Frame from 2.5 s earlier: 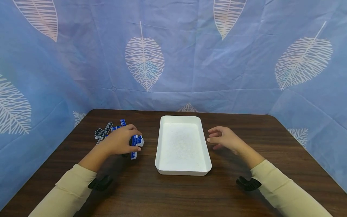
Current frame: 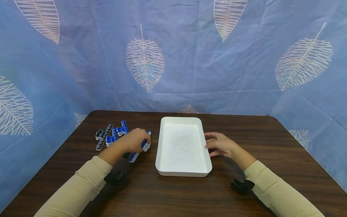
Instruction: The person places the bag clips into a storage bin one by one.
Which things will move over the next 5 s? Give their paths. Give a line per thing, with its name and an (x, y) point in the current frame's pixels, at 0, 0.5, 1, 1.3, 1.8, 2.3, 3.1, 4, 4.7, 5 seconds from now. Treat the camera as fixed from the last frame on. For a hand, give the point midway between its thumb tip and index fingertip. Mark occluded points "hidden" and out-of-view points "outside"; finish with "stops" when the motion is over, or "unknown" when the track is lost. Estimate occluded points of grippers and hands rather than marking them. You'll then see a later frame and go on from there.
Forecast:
blue bag clip: (142, 146) (143, 142) (148, 137) (153, 134) (163, 132) (170, 133) (175, 136) stops
left hand: (150, 148) (151, 143) (155, 138) (161, 136) (171, 134) (178, 133) (184, 136) (187, 137) stops

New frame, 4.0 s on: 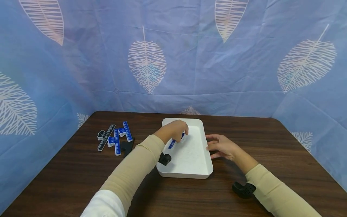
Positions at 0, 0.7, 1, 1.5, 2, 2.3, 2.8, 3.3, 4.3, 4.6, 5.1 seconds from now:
left hand: (188, 139) (190, 140) (190, 140) (188, 140) (184, 139) (179, 137) (170, 137) (160, 138) (138, 143) (135, 144) (133, 147)

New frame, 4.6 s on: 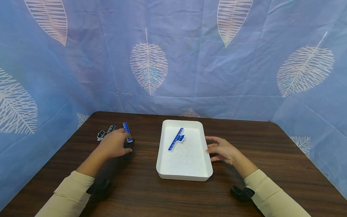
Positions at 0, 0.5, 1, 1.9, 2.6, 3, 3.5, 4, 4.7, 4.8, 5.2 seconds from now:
solid black bag clip: (128, 147) (128, 147) (130, 147) (132, 148) (138, 147) (143, 143) (151, 141) (161, 138) (168, 137) (169, 137) (175, 135)
left hand: (135, 145) (133, 148) (134, 150) (135, 151) (141, 149) (146, 146) (153, 144) (162, 142) (173, 137) (175, 137) (180, 136)

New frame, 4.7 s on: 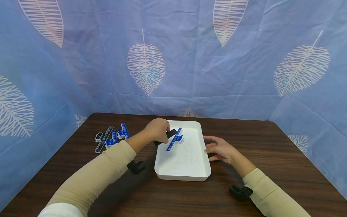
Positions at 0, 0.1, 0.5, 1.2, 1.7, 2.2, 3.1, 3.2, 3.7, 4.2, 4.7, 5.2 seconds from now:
solid black bag clip: (165, 137) (167, 137) (172, 135) (174, 135) (174, 136) (171, 137) stops
left hand: (171, 137) (173, 137) (178, 137) (179, 135) (180, 134) (178, 133) (179, 135) (179, 135) (179, 133) (173, 133) (163, 132) (150, 129)

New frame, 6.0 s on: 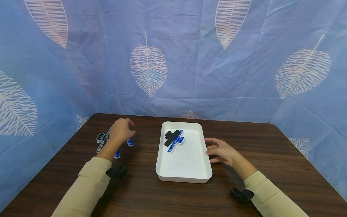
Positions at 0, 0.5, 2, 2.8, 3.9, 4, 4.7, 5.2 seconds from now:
blue bag clip: (128, 137) (128, 135) (129, 134) (135, 133) (148, 131) (149, 131) (158, 132) (167, 136)
left hand: (137, 128) (132, 131) (135, 132) (142, 132) (155, 129) (157, 128) (166, 130) (175, 134)

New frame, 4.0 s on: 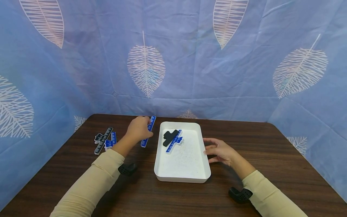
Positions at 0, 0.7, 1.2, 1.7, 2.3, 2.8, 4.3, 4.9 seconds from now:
blue bag clip: (147, 131) (157, 133) (165, 136) (175, 139) (185, 143) stops
left hand: (155, 129) (165, 130) (173, 134) (182, 137) (191, 143) (196, 143) (195, 144) (186, 142)

